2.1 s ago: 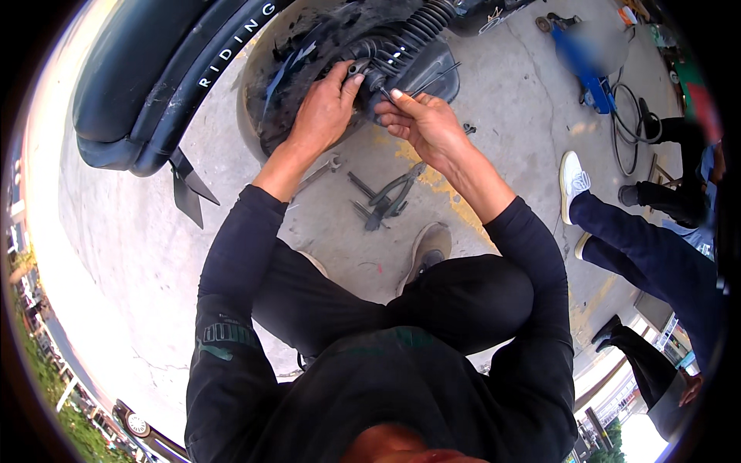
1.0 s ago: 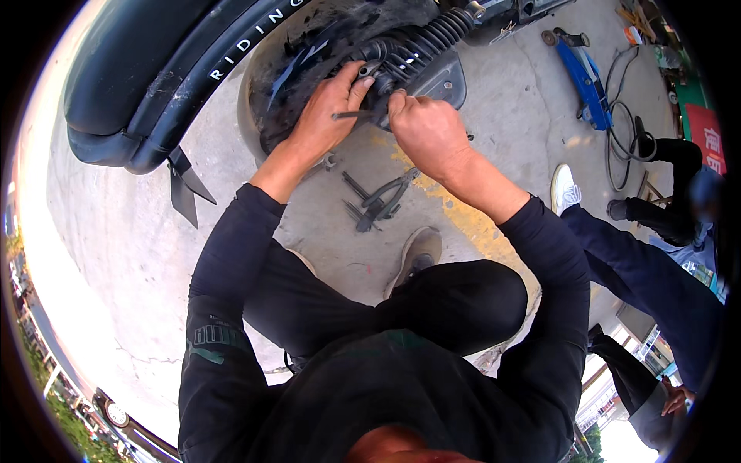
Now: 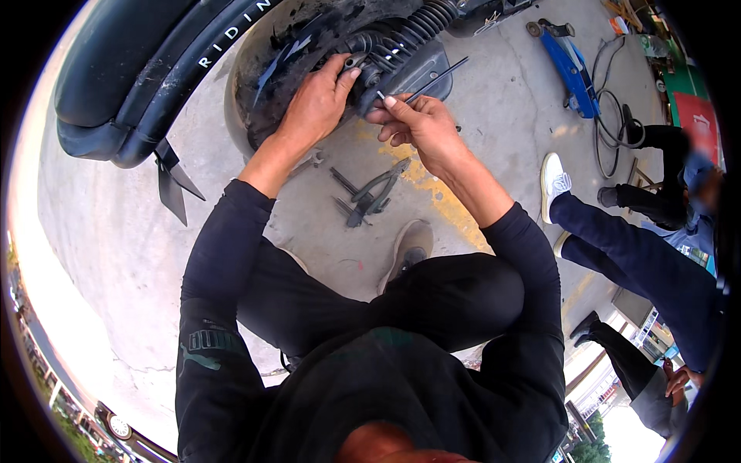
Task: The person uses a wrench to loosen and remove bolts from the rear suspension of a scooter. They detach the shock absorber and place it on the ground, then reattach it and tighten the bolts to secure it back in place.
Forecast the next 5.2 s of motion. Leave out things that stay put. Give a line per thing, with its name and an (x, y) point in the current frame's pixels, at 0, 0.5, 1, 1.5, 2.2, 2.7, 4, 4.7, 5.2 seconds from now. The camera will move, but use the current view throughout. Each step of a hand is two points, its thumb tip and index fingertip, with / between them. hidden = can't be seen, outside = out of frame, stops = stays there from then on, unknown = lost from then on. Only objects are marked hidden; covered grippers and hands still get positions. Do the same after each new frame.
long L-shaped hex key: (428, 83) (429, 88) (324, 93) (346, 156) (424, 81) hidden (398, 103) (414, 88) (338, 126)
left hand: (356, 69)/(350, 58) (354, 70)/(350, 58) (335, 72)/(335, 63) (341, 72)/(339, 64) (356, 69)/(349, 58) (334, 73)/(335, 65) (357, 71)/(350, 58) stops
right hand: (391, 97)/(379, 109) (389, 88)/(372, 98) (361, 106)/(367, 95) (377, 134)/(383, 119) (388, 87)/(371, 99) (367, 84)/(354, 98) (399, 119)/(403, 107) (387, 84)/(366, 94) (392, 109)/(387, 81)

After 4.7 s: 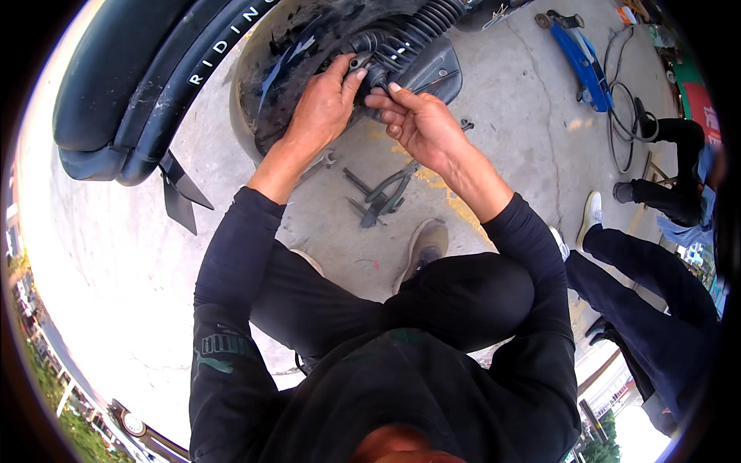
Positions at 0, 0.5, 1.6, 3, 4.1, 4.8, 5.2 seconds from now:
long L-shaped hex key: (424, 87) (348, 128) (439, 79) (331, 126) (433, 77) (429, 80) (333, 124)
right hand: (396, 83)/(375, 94) (403, 109)/(396, 80) (401, 92)/(390, 104) (373, 111)/(380, 82) (396, 90)/(384, 104) (389, 90)/(377, 100) (383, 108)/(386, 76)

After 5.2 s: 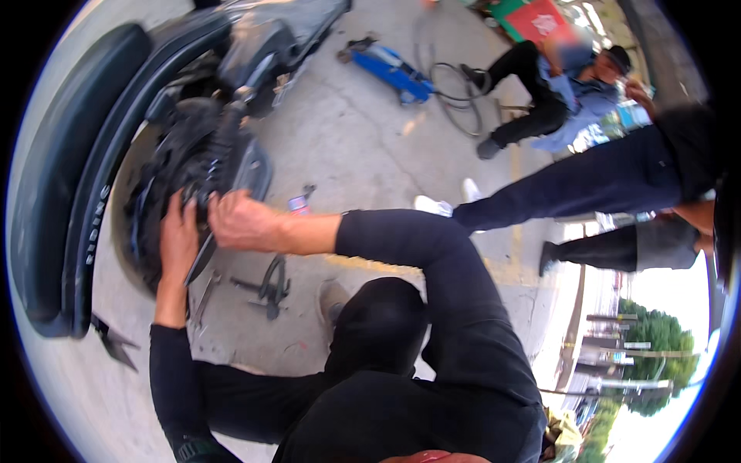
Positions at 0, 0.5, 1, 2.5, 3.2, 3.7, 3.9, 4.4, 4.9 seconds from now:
long L-shaped hex key: (201, 250) (195, 244) (207, 245) (253, 183) (212, 250) (223, 226) (224, 209) (224, 247) (264, 207)
left hand: (195, 199)/(192, 189) (190, 194)/(186, 185) (197, 198)/(193, 189) (203, 194)/(198, 186) (198, 196)/(195, 187) (198, 196)/(195, 188) (197, 196)/(195, 191) (200, 194)/(195, 184) (232, 211)/(199, 184)
right hand: (232, 219)/(222, 193) (215, 228)/(215, 204) (225, 227)/(221, 200) (233, 198)/(227, 212) (229, 223)/(223, 196) (235, 224)/(226, 200) (238, 228)/(239, 217) (257, 247)/(264, 235) (286, 215)/(286, 231)

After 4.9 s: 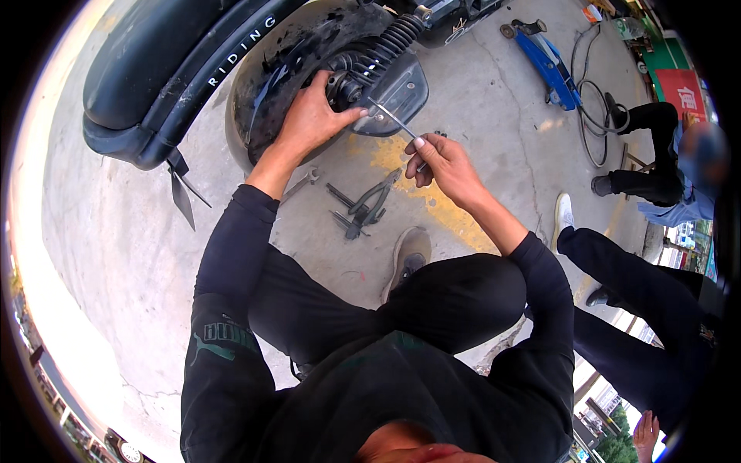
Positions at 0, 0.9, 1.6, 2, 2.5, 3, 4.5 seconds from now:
long L-shaped hex key: (398, 123) (381, 124) (356, 117) (366, 125) (381, 140) (387, 138) (409, 145)
left hand: (364, 113)/(335, 75) (346, 108)/(325, 77) (334, 103)/(322, 75) (336, 104)/(322, 74) (339, 103)/(326, 74) (348, 104)/(332, 72) (344, 93)/(340, 72)
right hand: (418, 140)/(409, 155) (395, 130)/(383, 148) (370, 145)/(379, 128) (365, 128)/(366, 139) (365, 127)/(374, 135) (370, 126)/(384, 131) (377, 116)/(388, 122)

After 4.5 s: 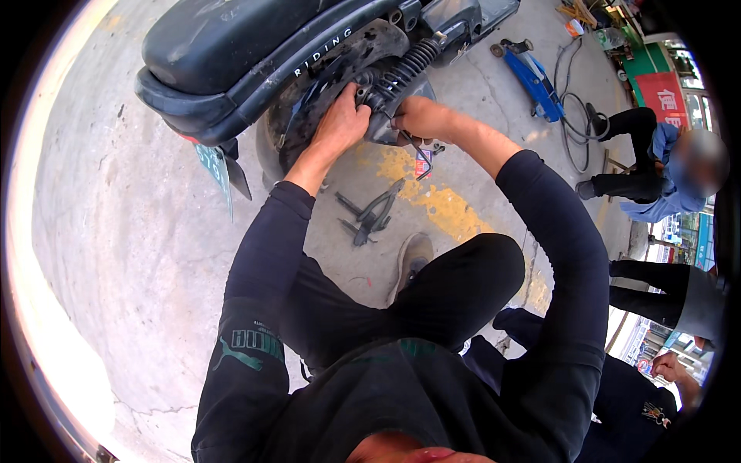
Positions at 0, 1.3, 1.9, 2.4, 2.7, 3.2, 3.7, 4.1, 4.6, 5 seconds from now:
black coil-spring shock absorber: (406, 67) (403, 72) (409, 70) (387, 82) (401, 65) (405, 66) (406, 71) (409, 75) (444, 161) (425, 175)
adjustable wrench: hidden hidden (332, 187) (360, 193) (348, 193) (348, 190) (340, 206) (334, 208) (339, 202) (333, 194)
dark mounting bolt: hidden hidden hidden hidden hidden hidden hidden hidden (416, 192) (402, 197)
left hand: (362, 106)/(356, 87) (360, 96)/(346, 91) (377, 169)/(368, 162) (388, 185)/(380, 178) (382, 183)/(377, 174) (379, 175)/(375, 172) (387, 179)/(385, 172) (383, 181)/(380, 174) (379, 176)/(374, 168) (359, 175)/(357, 166)
right hand: (392, 127)/(400, 134) (377, 106)/(374, 117) (383, 86)/(402, 98) (368, 91)/(398, 94) (372, 87)/(398, 89) (377, 92)/(406, 88) (375, 93)/(396, 99) (370, 98)/(382, 100) (421, 190)/(428, 180) (404, 195)/(409, 195)

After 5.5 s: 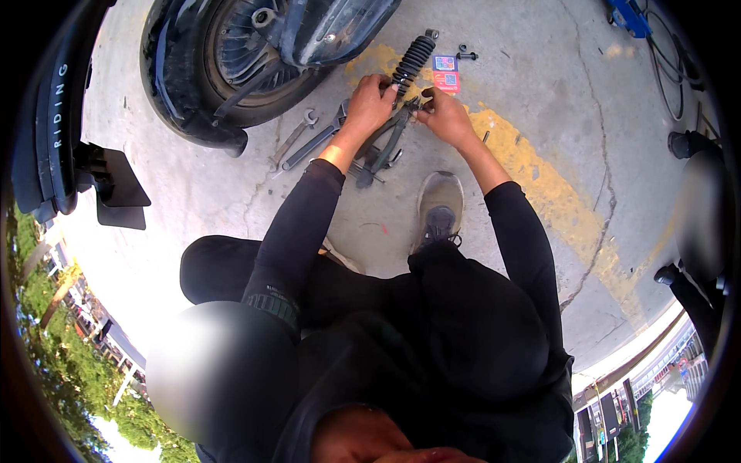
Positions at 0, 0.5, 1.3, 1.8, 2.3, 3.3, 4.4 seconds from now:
black coil-spring shock absorber: (411, 64) (405, 63) (411, 58) (411, 58) (411, 58) (409, 63) (459, 112)
dark mounting bolt: (416, 105) (419, 97) (422, 112) (422, 87) (432, 81) stops
dark mounting bolt: (467, 56) (467, 56) (467, 56) (467, 56) (469, 63) (447, 67) (447, 67)
left hand: (394, 86)/(385, 81) (383, 81)/(385, 81) (417, 100)/(419, 100) (429, 91)/(426, 81) (427, 98)/(429, 74) (397, 98)/(383, 79) (449, 149)/(439, 138)
right hand: (416, 112)/(426, 96) (422, 106)/(426, 96) (422, 120)/(427, 104) (447, 118)/(450, 98) (473, 71)/(473, 59) (467, 81)/(475, 68) (457, 70)/(462, 70)

